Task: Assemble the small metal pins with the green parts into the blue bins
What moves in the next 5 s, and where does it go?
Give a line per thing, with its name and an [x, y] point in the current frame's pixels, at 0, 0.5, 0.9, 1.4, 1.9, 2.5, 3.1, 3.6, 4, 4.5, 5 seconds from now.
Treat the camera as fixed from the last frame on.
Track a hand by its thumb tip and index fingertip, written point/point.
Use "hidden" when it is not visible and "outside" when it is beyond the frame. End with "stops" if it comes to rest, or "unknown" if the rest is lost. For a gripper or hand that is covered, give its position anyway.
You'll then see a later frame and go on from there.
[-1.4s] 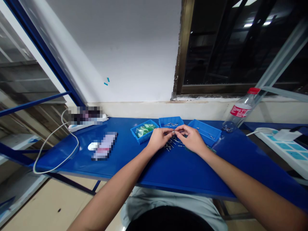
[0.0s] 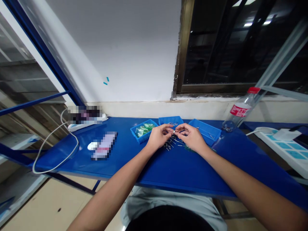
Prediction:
small green plastic bag: hidden hidden [194, 145] [189, 140] [175, 131] [173, 129] [178, 127] [174, 127] [178, 125] [174, 128] [175, 127]
left hand: [172, 134]/[174, 127] [177, 137]/[179, 131] [189, 155]/[191, 152] [184, 141]/[186, 141] [173, 128]/[173, 128] [175, 130]/[176, 127] [177, 130]/[174, 128] [176, 130]/[174, 127] [177, 131]/[176, 125] [175, 130]/[172, 127] [170, 129]/[173, 127]
right hand: [176, 133]/[176, 130] [187, 127]/[183, 126] [193, 126]/[193, 125] [190, 124]/[189, 124] [175, 133]/[176, 129] [183, 122]/[179, 128] [179, 130]/[181, 127] [178, 130]/[179, 123] [178, 131]/[180, 126] [178, 131]/[179, 126] [183, 128]/[179, 130]

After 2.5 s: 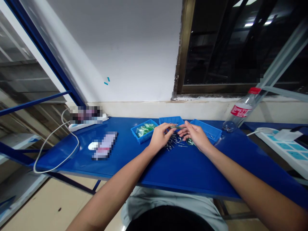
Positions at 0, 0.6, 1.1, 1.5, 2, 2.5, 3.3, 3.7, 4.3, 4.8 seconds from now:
small green plastic bag: [174, 129] [178, 127] [175, 127] [179, 126] [174, 128] [176, 127] [154, 128] [145, 128] hidden hidden
left hand: [175, 130]/[177, 127] [178, 130]/[175, 128] [177, 130]/[175, 127] [178, 132]/[177, 125] [175, 131]/[173, 127] [170, 129]/[173, 127] [160, 126]/[164, 125] [171, 133]/[176, 132] [176, 135]/[179, 128] [174, 133]/[176, 128]
right hand: [184, 123]/[180, 128] [179, 130]/[182, 128] [179, 130]/[180, 123] [179, 131]/[180, 126] [178, 131]/[179, 127] [184, 128]/[180, 130] [175, 139]/[172, 140] [176, 137]/[174, 139] [176, 131]/[177, 130] [177, 132]/[176, 130]

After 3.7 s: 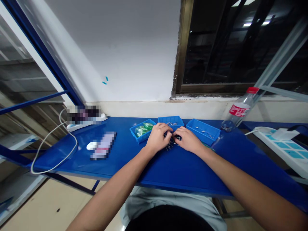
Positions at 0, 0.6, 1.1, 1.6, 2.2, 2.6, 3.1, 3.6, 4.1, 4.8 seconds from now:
left hand: [169, 132]/[174, 132] [175, 135]/[177, 128] [173, 132]/[175, 128] [175, 132]/[175, 132] [173, 133]/[173, 128] [174, 132]/[174, 134] [176, 132]/[177, 133] [175, 133]/[175, 131] [172, 134]/[172, 126] [183, 149]/[185, 141]
right hand: [175, 137]/[173, 139] [175, 131]/[176, 130] [175, 132]/[175, 130] [177, 133]/[174, 133] [177, 135]/[174, 132] [178, 134]/[175, 132] [177, 132]/[175, 130] [177, 131]/[173, 131] [175, 133]/[176, 130] [190, 126]/[190, 128]

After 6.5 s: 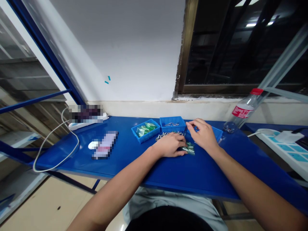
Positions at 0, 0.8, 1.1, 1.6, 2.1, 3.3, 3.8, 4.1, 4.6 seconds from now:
small green plastic bag: [185, 145] [176, 131] [175, 131] [177, 131] [177, 131] [177, 128] [179, 128] [181, 128] [174, 129]
left hand: [187, 154]/[187, 149] [171, 131]/[173, 130] [173, 130]/[173, 127] [182, 139]/[180, 129] [178, 133]/[178, 130] [176, 133]/[177, 127] [177, 132]/[177, 128] [182, 134]/[180, 131] [172, 130]/[173, 126]
right hand: [188, 124]/[188, 128] [180, 132]/[179, 128] [178, 132]/[180, 130] [181, 129]/[182, 127] [182, 131]/[180, 131] [180, 133]/[182, 127] [181, 131]/[184, 127] [180, 131]/[183, 127] [179, 132]/[180, 125]

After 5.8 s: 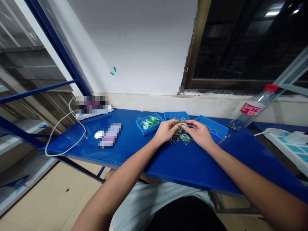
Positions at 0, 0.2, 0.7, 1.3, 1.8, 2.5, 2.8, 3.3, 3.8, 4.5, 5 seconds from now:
small green plastic bag: [182, 123] [182, 121] [177, 120] [181, 121] [180, 124] [157, 119] [155, 119] [151, 121] hidden hidden hidden
small green plastic bag: hidden hidden hidden hidden hidden [181, 133] [181, 132] [180, 126] [180, 125] [180, 123] [177, 124]
left hand: [182, 125]/[182, 125] [182, 124]/[179, 119] [180, 125]/[176, 111] [180, 127]/[178, 117] [173, 124]/[179, 123] [153, 119]/[158, 121] [158, 119]/[161, 120] [179, 126]/[182, 119] [178, 126]/[179, 116] [179, 125]/[177, 118] [180, 126]/[180, 121]
right hand: [183, 126]/[184, 122] [186, 124]/[188, 122] [184, 127]/[183, 125] [184, 125]/[186, 123] [188, 124]/[185, 122] [184, 127]/[182, 124] [179, 133]/[178, 128] [181, 128]/[182, 122] [183, 125]/[184, 120] [183, 125]/[184, 124] [181, 129]/[182, 124]

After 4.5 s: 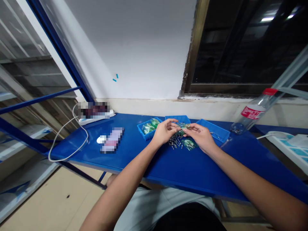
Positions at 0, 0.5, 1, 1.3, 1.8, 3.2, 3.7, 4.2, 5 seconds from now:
small green plastic bag: [181, 127] [179, 128] [181, 128] [183, 128] [179, 126] [181, 125] [173, 124] [156, 122] [155, 121]
left hand: [180, 130]/[178, 123] [181, 131]/[182, 125] [180, 129]/[178, 121] [185, 133]/[183, 126] [177, 130]/[181, 123] [185, 137]/[183, 127] [173, 127]/[175, 125] [154, 120]/[159, 120] [184, 124]/[187, 124]
right hand: [185, 130]/[186, 128] [182, 134]/[184, 129] [184, 130]/[186, 128] [184, 132]/[186, 127] [183, 131]/[185, 125] [186, 129]/[185, 127] [184, 131]/[181, 130] [182, 134]/[179, 132] [180, 137]/[175, 134]

